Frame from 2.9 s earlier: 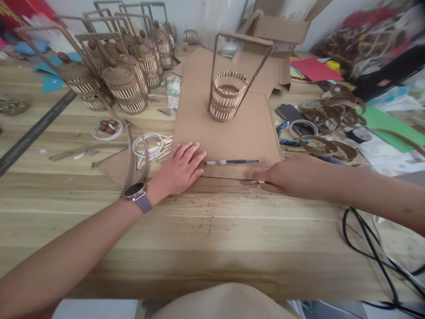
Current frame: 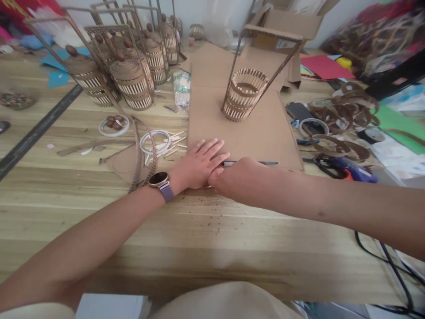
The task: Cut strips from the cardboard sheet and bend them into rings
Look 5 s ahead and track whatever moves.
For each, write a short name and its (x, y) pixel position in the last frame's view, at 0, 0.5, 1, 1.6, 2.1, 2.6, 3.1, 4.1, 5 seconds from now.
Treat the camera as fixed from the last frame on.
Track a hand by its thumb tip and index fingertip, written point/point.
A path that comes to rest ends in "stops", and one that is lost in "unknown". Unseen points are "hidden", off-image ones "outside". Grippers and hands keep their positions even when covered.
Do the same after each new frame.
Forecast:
yellow and black utility knife: hidden (226, 188) (240, 187) (215, 187) (215, 188) (230, 188) (246, 188) (203, 187) hidden
flat cardboard strip: (234, 173) (234, 173) (234, 173) (234, 173) (234, 173) (234, 173) (233, 164) (230, 162) (230, 162)

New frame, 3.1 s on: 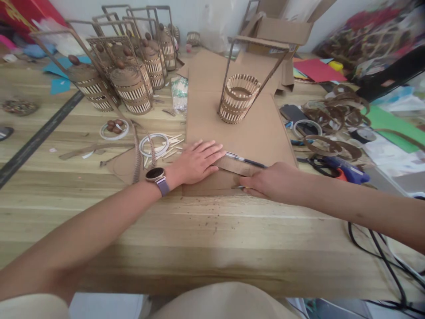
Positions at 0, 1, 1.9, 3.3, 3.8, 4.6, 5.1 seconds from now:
yellow and black utility knife: (242, 188) (200, 188) hidden hidden hidden hidden hidden
right hand: (246, 187)/(244, 184) (215, 184)/(213, 187) unknown

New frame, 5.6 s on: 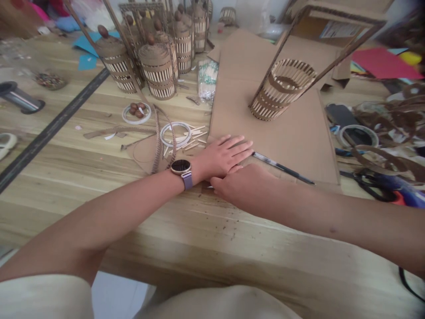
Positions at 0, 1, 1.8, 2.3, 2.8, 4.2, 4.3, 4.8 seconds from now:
yellow and black utility knife: hidden (248, 193) (290, 202) (289, 205) (317, 212) (402, 232) (409, 234) (409, 234)
black and white pen: (282, 168) (282, 168) (282, 168) (286, 151) (310, 175) stops
flat cardboard strip: (255, 167) (255, 167) (261, 173) (266, 162) (274, 172) stops
left hand: (241, 165)/(251, 151) (242, 168)/(251, 151) (242, 170)/(249, 151) (258, 180)/(267, 165) unknown
right hand: (230, 185)/(224, 188) (271, 191)/(257, 196) (299, 198)/(289, 200) (290, 200)/(281, 199) (322, 208)/(306, 203) (317, 207)/(317, 190) (293, 219)/(292, 194) (300, 201)/(293, 189)

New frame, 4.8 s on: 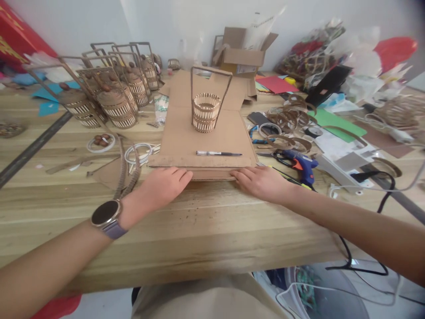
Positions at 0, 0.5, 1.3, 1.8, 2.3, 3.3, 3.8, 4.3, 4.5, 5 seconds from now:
yellow and black utility knife: (294, 181) (294, 181) (294, 181) (294, 181) (294, 181) (286, 181) (305, 206) (308, 209) (307, 208) (305, 200)
left hand: (177, 178)/(187, 175) (183, 173)/(183, 175) (192, 177)/(185, 169) (189, 175)/(180, 180) (175, 187)/(189, 181) (188, 203)/(187, 193) (191, 202)/(188, 193) (186, 202)/(187, 194) (186, 202)/(187, 194) (194, 200)/(198, 191)
right hand: (236, 179)/(233, 174) (230, 175)/(226, 176) (229, 177)/(230, 168) (230, 177)/(229, 174) (260, 187)/(249, 178) (284, 190)/(288, 183) (307, 207)/(299, 213) (302, 207)/(306, 217) (298, 215)/(295, 200) (309, 207)/(296, 195)

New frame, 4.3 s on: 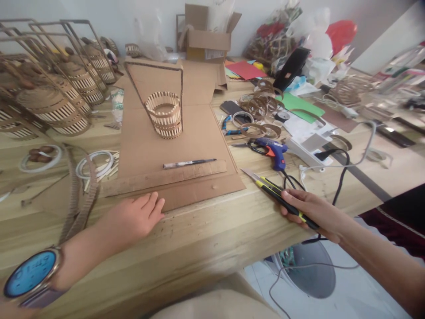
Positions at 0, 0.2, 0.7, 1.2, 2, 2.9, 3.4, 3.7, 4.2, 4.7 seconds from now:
yellow and black utility knife: (281, 198) (280, 196) (279, 187) (275, 186) (271, 192) (273, 196) (271, 191) (273, 193) (269, 198) (269, 190)
black and white pen: (190, 163) (190, 163) (190, 163) (190, 163) (190, 163) (190, 163) (193, 156) (192, 154) stops
flat cardboard strip: (168, 177) (168, 177) (168, 177) (168, 177) (168, 177) (168, 177) (173, 171) (173, 170) (172, 165) (172, 165)
left hand: (159, 213)/(161, 203) (158, 214)/(161, 203) (169, 210)/(173, 197) (174, 196)/(192, 188) (184, 200)/(209, 196) (191, 200)/(211, 193) (203, 203)/(215, 188) (204, 199)/(217, 190) (204, 197)/(217, 188) (193, 190)/(205, 180)
right hand: (276, 196)/(281, 203) (273, 204)/(271, 187) (282, 193)/(271, 182) (279, 191)/(265, 181) (270, 198)/(257, 185) (273, 203)/(264, 189) (268, 195)/(260, 182) (271, 198)/(262, 184) (267, 202)/(261, 188) (268, 195)/(260, 182)

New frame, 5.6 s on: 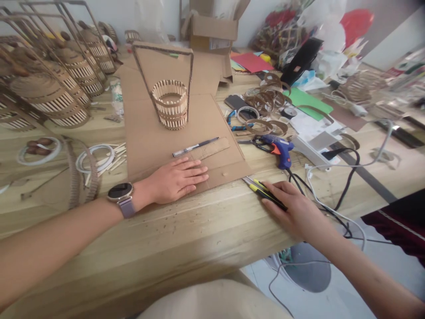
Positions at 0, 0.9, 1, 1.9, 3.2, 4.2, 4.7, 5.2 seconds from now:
yellow and black utility knife: (266, 194) (247, 200) (247, 199) (244, 204) (242, 199) (245, 202) (255, 192) (256, 193)
left hand: (196, 186)/(208, 178) (197, 187)/(208, 177) (197, 186)/(207, 176) (181, 187)/(194, 181) (185, 188)/(198, 181) (184, 187)/(197, 180) (121, 193)/(119, 183) (136, 208)/(129, 190)
right hand: (266, 200)/(258, 187) (247, 207)/(240, 192) (246, 204)/(239, 191) (241, 209)/(236, 193) (240, 205)/(234, 191) (245, 208)/(237, 195) (254, 198)/(243, 187) (252, 199)/(242, 192)

